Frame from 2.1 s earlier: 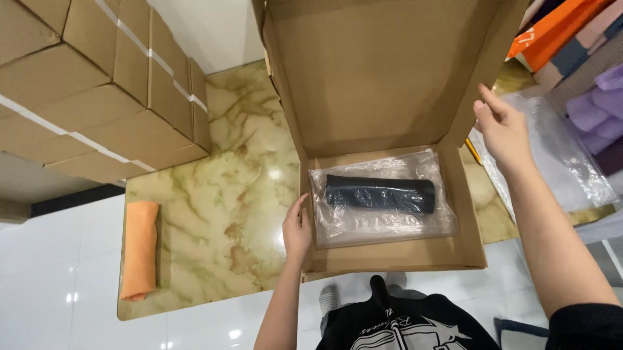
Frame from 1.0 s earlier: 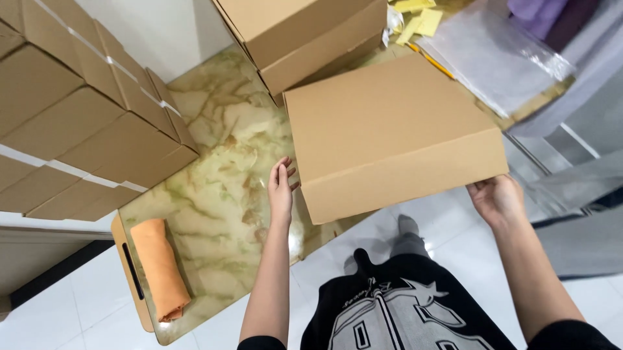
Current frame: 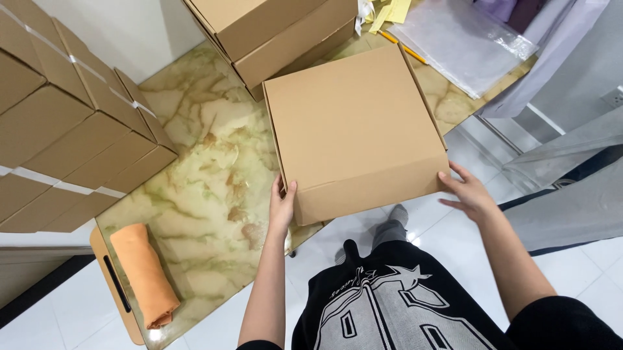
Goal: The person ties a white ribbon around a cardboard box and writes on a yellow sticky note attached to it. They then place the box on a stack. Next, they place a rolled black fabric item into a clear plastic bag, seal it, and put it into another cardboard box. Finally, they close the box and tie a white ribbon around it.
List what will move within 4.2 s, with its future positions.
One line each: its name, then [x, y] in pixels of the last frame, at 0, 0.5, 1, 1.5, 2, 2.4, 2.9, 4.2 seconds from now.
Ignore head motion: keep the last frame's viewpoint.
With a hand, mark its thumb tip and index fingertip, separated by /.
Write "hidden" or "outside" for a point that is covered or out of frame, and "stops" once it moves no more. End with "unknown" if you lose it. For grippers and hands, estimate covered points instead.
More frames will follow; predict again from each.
brown cardboard mailer box: [355, 131] [353, 134] [353, 123] [334, 109] [328, 94] [329, 95] [330, 101] [322, 133]
left hand: [296, 180]/[280, 172] [292, 184]/[279, 177] [225, 179]/[248, 166] [182, 180]/[203, 164] [187, 170]/[199, 152] [187, 170]/[199, 151] [201, 152]/[172, 138] [293, 185]/[272, 171]
right hand: [440, 170]/[450, 160] [429, 144]/[435, 129] [489, 105]/[452, 111] [487, 82]/[445, 74] [462, 80]/[445, 60] [462, 80]/[447, 57] [448, 77]/[463, 46] [396, 145]/[406, 143]

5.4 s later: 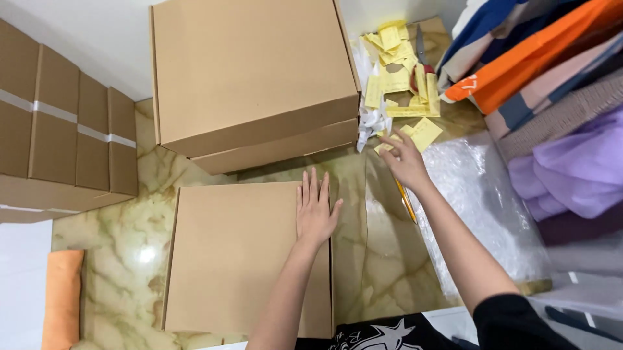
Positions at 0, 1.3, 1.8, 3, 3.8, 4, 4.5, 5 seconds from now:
white ribbon: [372, 119] [370, 104] [327, 177] outside outside outside outside outside
left hand: [341, 201]/[326, 174] [343, 190]/[326, 169] [309, 208]/[314, 203] outside outside outside outside outside
right hand: [380, 151]/[379, 139] [361, 137]/[361, 136] [315, 222]/[322, 196] outside/[199, 314] outside outside outside outside

